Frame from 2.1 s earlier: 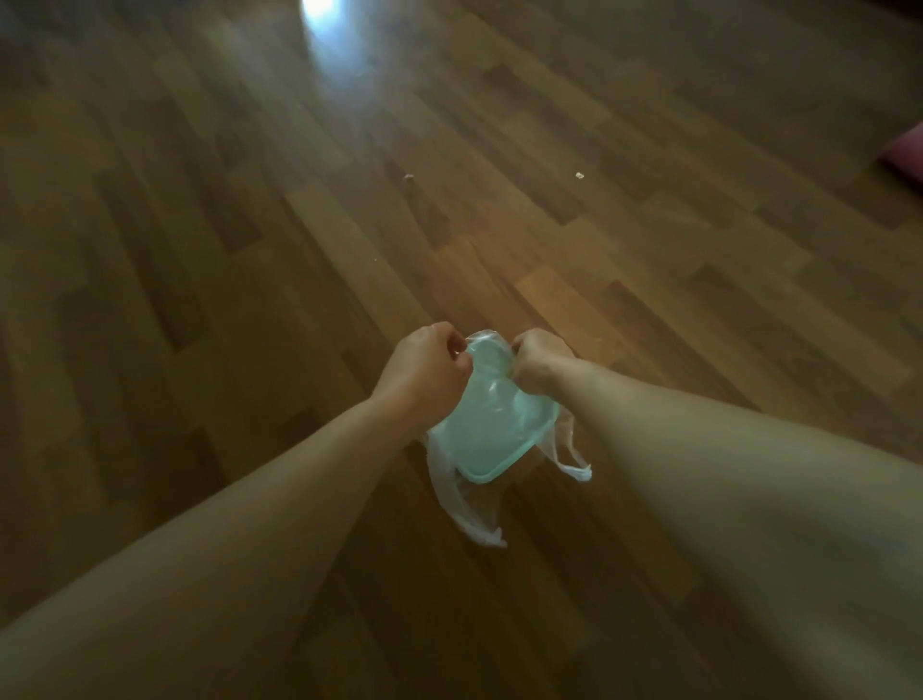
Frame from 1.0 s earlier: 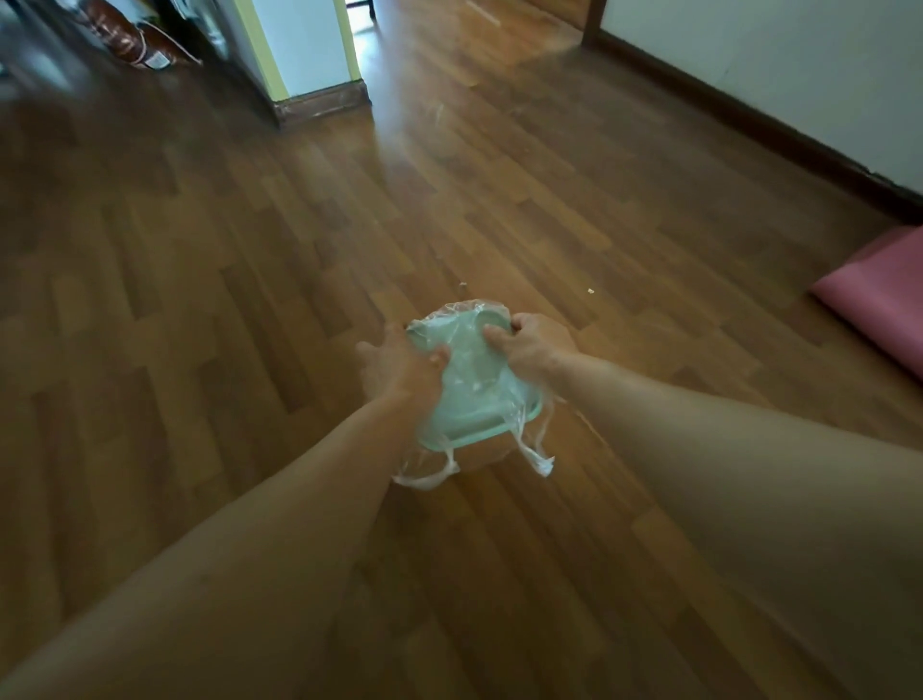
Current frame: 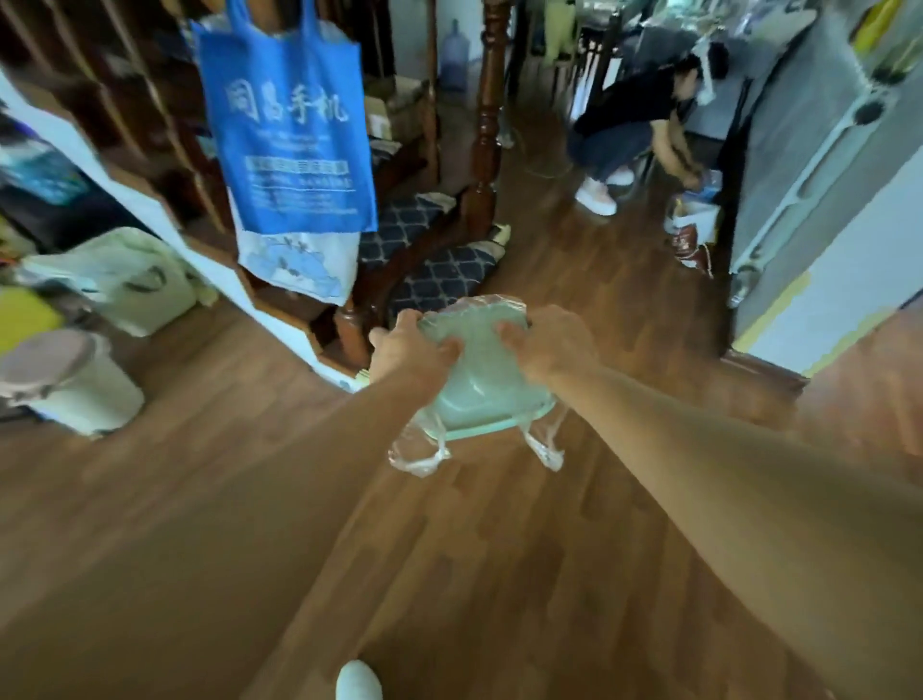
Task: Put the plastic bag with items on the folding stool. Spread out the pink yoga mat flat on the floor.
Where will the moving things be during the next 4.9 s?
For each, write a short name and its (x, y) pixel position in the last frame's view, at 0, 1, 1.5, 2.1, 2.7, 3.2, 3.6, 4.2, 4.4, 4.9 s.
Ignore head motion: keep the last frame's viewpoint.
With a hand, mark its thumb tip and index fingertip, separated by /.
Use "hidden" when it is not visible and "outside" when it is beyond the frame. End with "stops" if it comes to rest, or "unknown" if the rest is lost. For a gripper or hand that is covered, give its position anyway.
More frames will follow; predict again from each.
clear plastic bag with green container: (480, 374) outside outside outside outside outside outside outside outside hidden
left hand: (455, 327)/(417, 307) outside outside outside outside outside outside outside outside outside
right hand: (503, 310)/(517, 334) outside outside outside outside outside outside outside outside outside

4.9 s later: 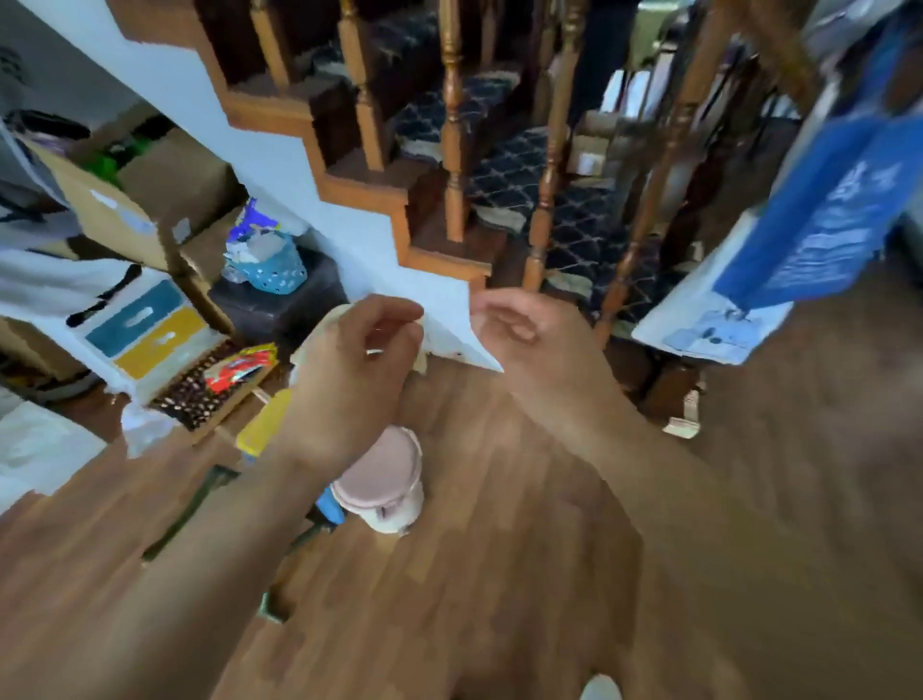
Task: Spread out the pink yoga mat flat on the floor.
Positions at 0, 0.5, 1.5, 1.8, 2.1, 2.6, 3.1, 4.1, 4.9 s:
left hand: (414, 323)/(427, 311) outside unknown
right hand: (475, 310)/(463, 296) outside unknown

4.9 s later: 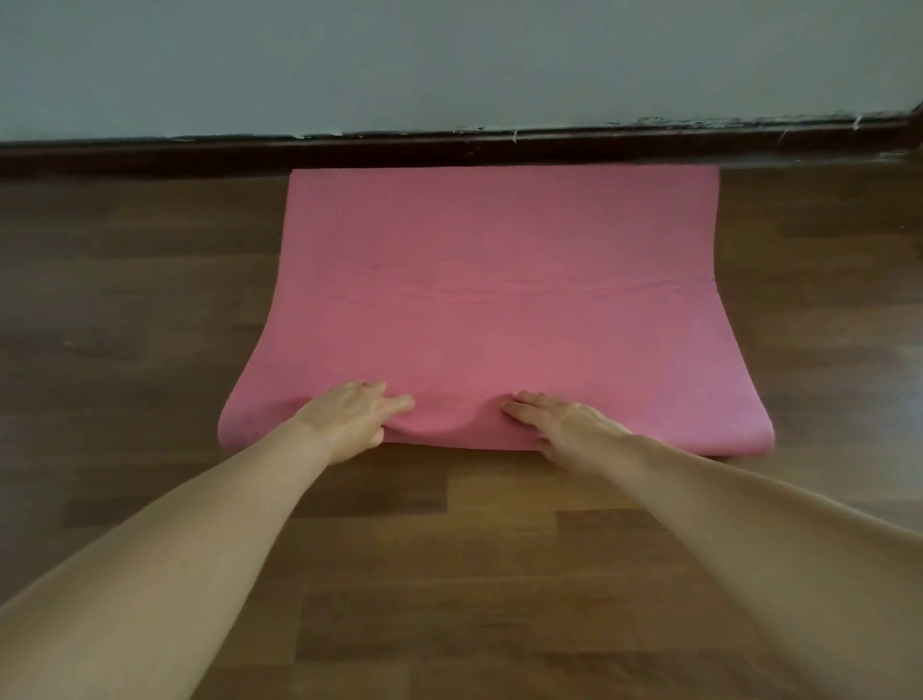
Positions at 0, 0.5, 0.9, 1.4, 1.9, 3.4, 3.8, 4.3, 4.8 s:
pink yoga mat: (498, 297) (314, 311) (301, 310) (251, 298) (225, 308) (208, 315) (208, 315) (208, 315) (198, 333)
left hand: (381, 418)/(415, 393) (151, 447)/(205, 409) (172, 445)/(226, 404) (96, 423)/(159, 385) (92, 450)/(124, 410) (182, 280)/(180, 270) (271, 279)/(255, 282) (320, 255)/(298, 251) (332, 160)/(292, 192)
right hand: (540, 436)/(501, 393) (376, 443)/(334, 395) (356, 442)/(321, 400) (270, 432)/(246, 391) (294, 457)/(242, 410) (262, 254)/(220, 221) (322, 211)/(309, 188) (321, 207)/(299, 178) (214, 188)/(240, 210)

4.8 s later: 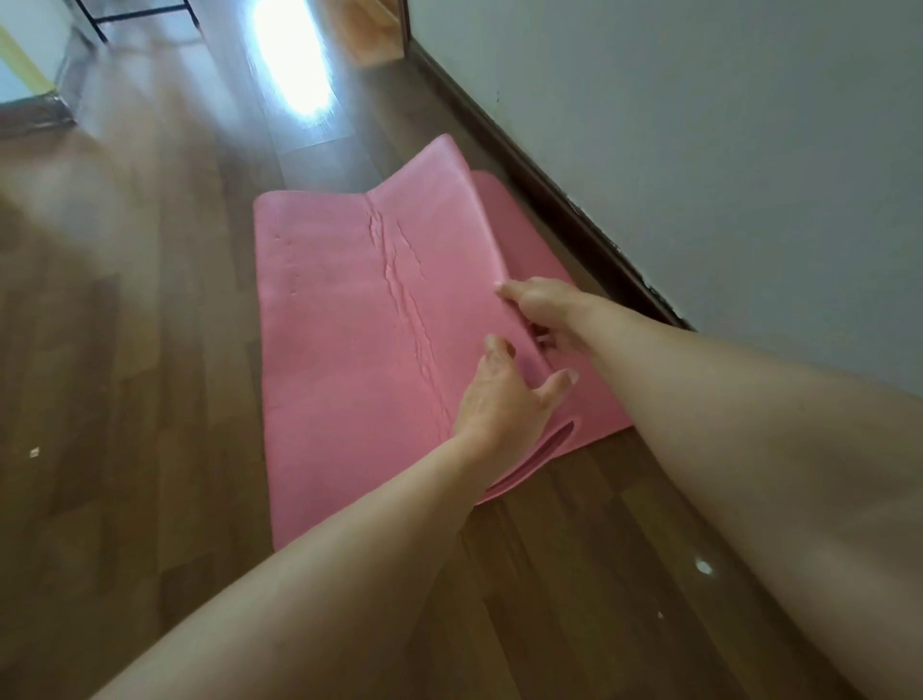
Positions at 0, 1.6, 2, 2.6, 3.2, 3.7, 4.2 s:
pink yoga mat: (412, 332) (167, 387) (205, 372) (257, 383) (257, 383) (257, 383) (265, 394)
right hand: (494, 284)/(499, 309) outside outside (4, 420)/(60, 420) (410, 430)/(444, 430) (517, 450)/(539, 436) (565, 414)/(586, 425)

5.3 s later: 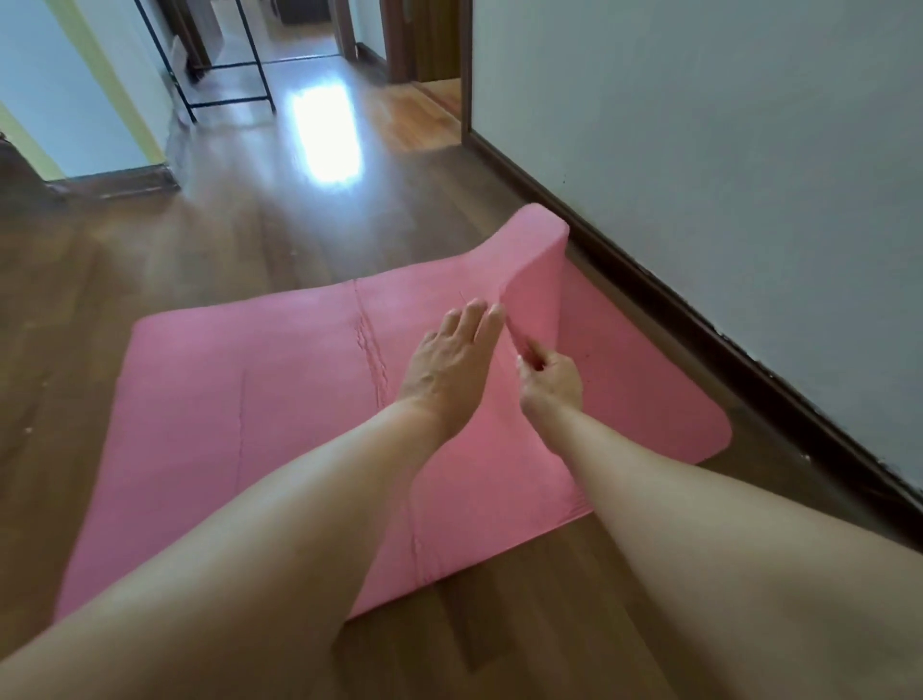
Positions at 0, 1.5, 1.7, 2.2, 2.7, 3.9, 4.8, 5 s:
pink yoga mat: (387, 397) (405, 407) (407, 404) (405, 405) (405, 403) (394, 406) (365, 415) (364, 416)
left hand: (465, 354)/(498, 298) (473, 414)/(465, 370) (460, 410)/(455, 367) (472, 400)/(457, 359) (472, 396)/(462, 356) (344, 417)/(314, 363) (285, 409)/(264, 367) (262, 417)/(253, 370)
right hand: (520, 356)/(516, 332) (502, 394)/(529, 396) (502, 394)/(530, 396) (514, 408)/(548, 405) (513, 401)/(546, 398) (396, 373)/(435, 380) (351, 403)/(365, 411) (340, 406)/(372, 414)

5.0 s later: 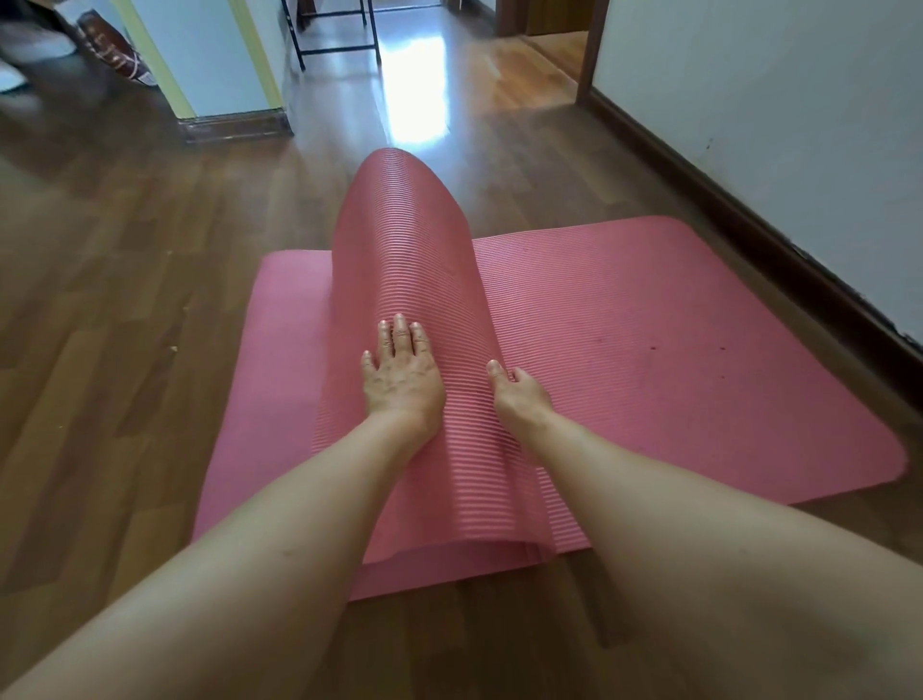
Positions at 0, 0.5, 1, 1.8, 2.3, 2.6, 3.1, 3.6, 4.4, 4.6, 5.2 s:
pink yoga mat: (480, 375) (479, 375) (466, 378) (347, 384) (230, 405) (194, 415) (190, 415) (226, 422) (257, 419) (258, 419) (195, 426)
left hand: (414, 360)/(406, 312) (417, 366)/(371, 298) (315, 310)/(322, 256) (72, 319)/(68, 299) outside outside outside (115, 471)/(108, 441) (241, 463)/(218, 423) (240, 477)/(219, 432) (127, 439)/(127, 408)
right hand: (488, 359)/(507, 373) (458, 352)/(467, 391) (386, 314)/(406, 355) (205, 327)/(291, 329) (125, 361)/(227, 338) (80, 408)/(179, 381) (18, 444)/(120, 410) (113, 449)/(192, 419) (276, 403)/(333, 407) (283, 400)/(330, 409) (147, 381)/(188, 381)

